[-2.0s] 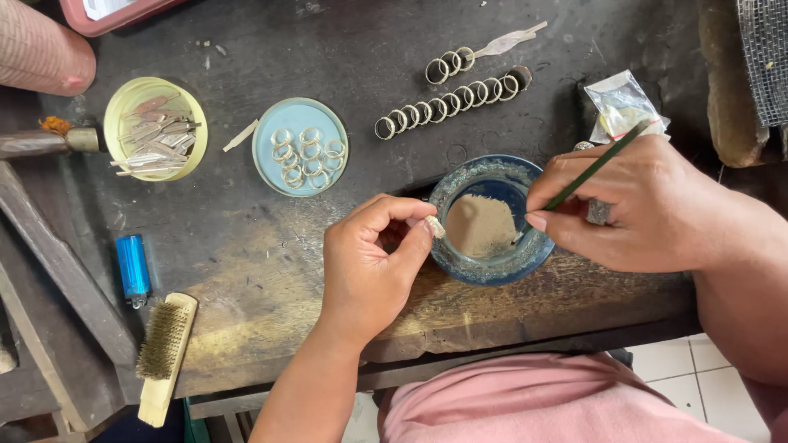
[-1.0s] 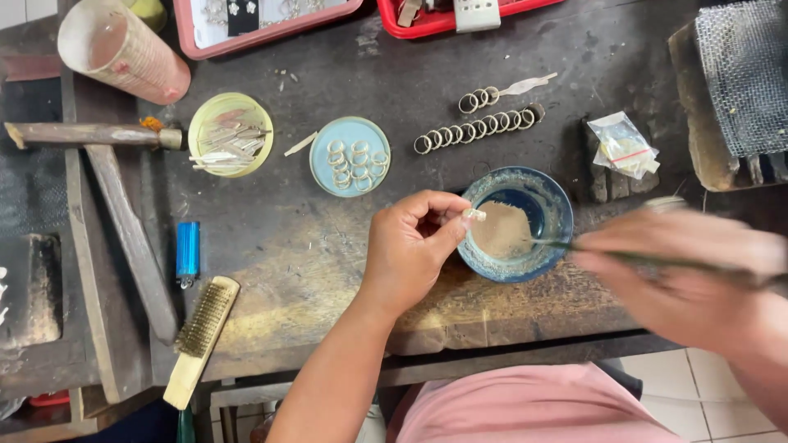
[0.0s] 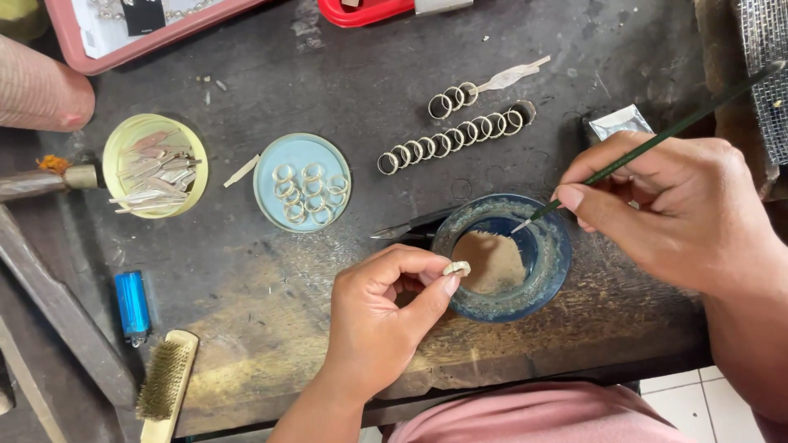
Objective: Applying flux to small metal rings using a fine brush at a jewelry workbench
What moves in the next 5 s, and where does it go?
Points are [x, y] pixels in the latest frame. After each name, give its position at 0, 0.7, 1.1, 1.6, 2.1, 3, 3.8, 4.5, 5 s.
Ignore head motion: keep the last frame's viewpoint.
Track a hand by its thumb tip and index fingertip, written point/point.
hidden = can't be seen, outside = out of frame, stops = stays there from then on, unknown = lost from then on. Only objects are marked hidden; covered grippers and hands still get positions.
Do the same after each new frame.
fine green-handled paintbrush: [650, 144] [639, 152] [637, 156] [640, 165] [644, 158] [615, 294] [607, 299] [609, 307] [608, 309]
right hand: [564, 191]/[567, 191] [555, 191]/[560, 193] [556, 191]/[562, 196] [559, 198]/[563, 198] [561, 193]/[564, 196] [555, 291]/[555, 279] [553, 295]/[553, 280] stops

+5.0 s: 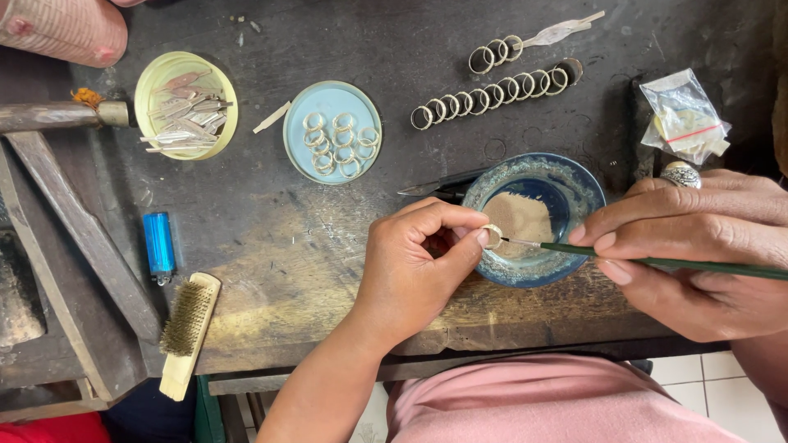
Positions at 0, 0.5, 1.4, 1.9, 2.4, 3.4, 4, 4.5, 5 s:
fine green-handled paintbrush: [659, 260] [659, 261] [660, 269] [699, 125] [690, 127] [648, 238] [647, 245] [645, 247] [644, 252]
right hand: [598, 252]/[603, 234] [597, 253]/[600, 234] [596, 264]/[605, 247] [610, 149]/[613, 152] [603, 155]/[605, 158] [599, 246]/[599, 229] [602, 250]/[600, 233] [600, 251]/[601, 237] [603, 257]/[602, 241]

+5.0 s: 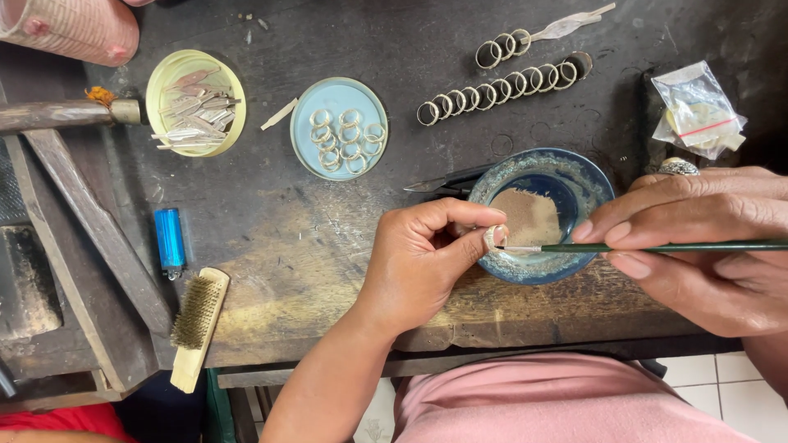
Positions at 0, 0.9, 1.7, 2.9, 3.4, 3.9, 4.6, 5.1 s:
small silver ring: [492, 239] [493, 239] [495, 232] [506, 250] [509, 253] [509, 226] [484, 200] [489, 199]
fine green-handled paintbrush: [658, 247] [659, 246] [683, 212] [755, 151] [680, 221] [746, 288] [701, 108] [680, 122]
left hand: [503, 234]/[502, 222] [503, 233]/[502, 221] [491, 229]/[502, 216] [501, 252]/[498, 242] [501, 254]/[502, 250] [505, 230]/[504, 231] [481, 210]/[479, 202] [485, 207]/[481, 204]
right hand: [615, 252]/[614, 235] [617, 251]/[615, 234] [662, 218]/[654, 197] [645, 187]/[644, 185] [644, 244]/[640, 228] [684, 317]/[677, 265] [611, 138]/[606, 139] [599, 139]/[596, 147]

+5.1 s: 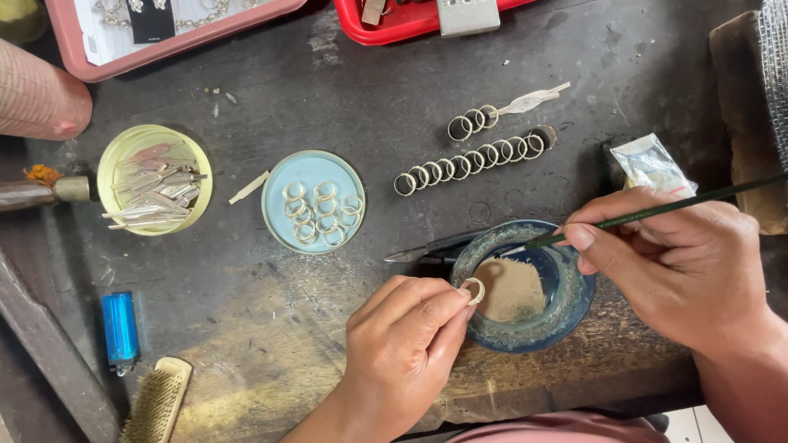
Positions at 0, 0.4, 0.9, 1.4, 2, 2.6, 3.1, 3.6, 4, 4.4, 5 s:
small silver ring: [473, 290] [470, 290] [481, 304] [485, 308] [484, 307] [483, 308] [472, 304] [469, 309] [469, 306] stops
fine green-handled paintbrush: [649, 213] [647, 216] [684, 315] [681, 345] [674, 350] [675, 357] [633, 287] [688, 309] [666, 230] [653, 223] [651, 235]
left hand: [470, 297]/[466, 298] [467, 297]/[466, 297] [470, 310]/[477, 303] [473, 315]/[478, 307] [474, 316]/[476, 307] [476, 316]/[477, 309] [468, 310]/[470, 309] [465, 315]/[466, 311] [459, 306]/[465, 304] stops
right hand: [574, 225]/[571, 231] [574, 227]/[573, 234] [643, 320]/[637, 302] [612, 335]/[615, 323] [609, 339]/[607, 325] [613, 345]/[612, 332] [578, 319]/[572, 311] [589, 316]/[593, 301] [582, 250]/[578, 238] [574, 235]/[568, 237] [582, 244]/[578, 242]

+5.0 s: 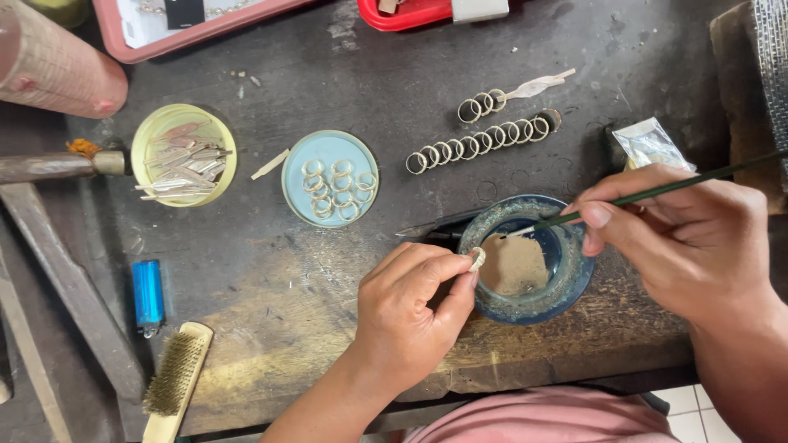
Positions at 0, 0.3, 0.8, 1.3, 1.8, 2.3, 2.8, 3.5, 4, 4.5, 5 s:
fine green-handled paintbrush: [648, 194] [645, 271] [636, 275] [636, 279] [628, 295] [624, 299] [626, 299] [624, 297] [643, 276] [647, 179] [635, 198]
left hand: [469, 265]/[472, 263] [471, 266]/[472, 265] [471, 265]/[474, 264] [472, 267]/[474, 263] [477, 274]/[472, 278] [476, 274]/[471, 281] [475, 274]/[473, 277] [473, 275]/[474, 273] [471, 276]/[470, 280] stops
right hand: [584, 206]/[580, 205] [620, 271]/[614, 251] [589, 274]/[582, 261] [587, 275]/[581, 262] [582, 285]/[577, 269] [582, 287]/[577, 272] [582, 285]/[580, 271] [579, 286]/[578, 270] [615, 273]/[608, 258] [570, 199]/[572, 199] [575, 208]/[577, 200]

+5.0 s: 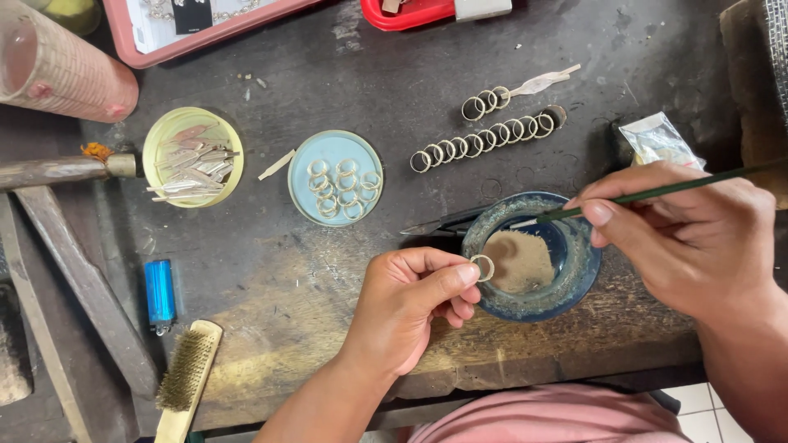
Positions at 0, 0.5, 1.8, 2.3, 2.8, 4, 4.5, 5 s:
fine green-handled paintbrush: [648, 194] [635, 287] [625, 297] [625, 301] [627, 303] [636, 236] [626, 282] [621, 283]
right hand: [586, 205]/[588, 197] [583, 280]/[585, 263] [579, 278]/[579, 265] [580, 279]/[576, 264] [585, 279]/[581, 266] [600, 241]/[583, 230] [577, 273]/[572, 259] [576, 273]/[572, 262]

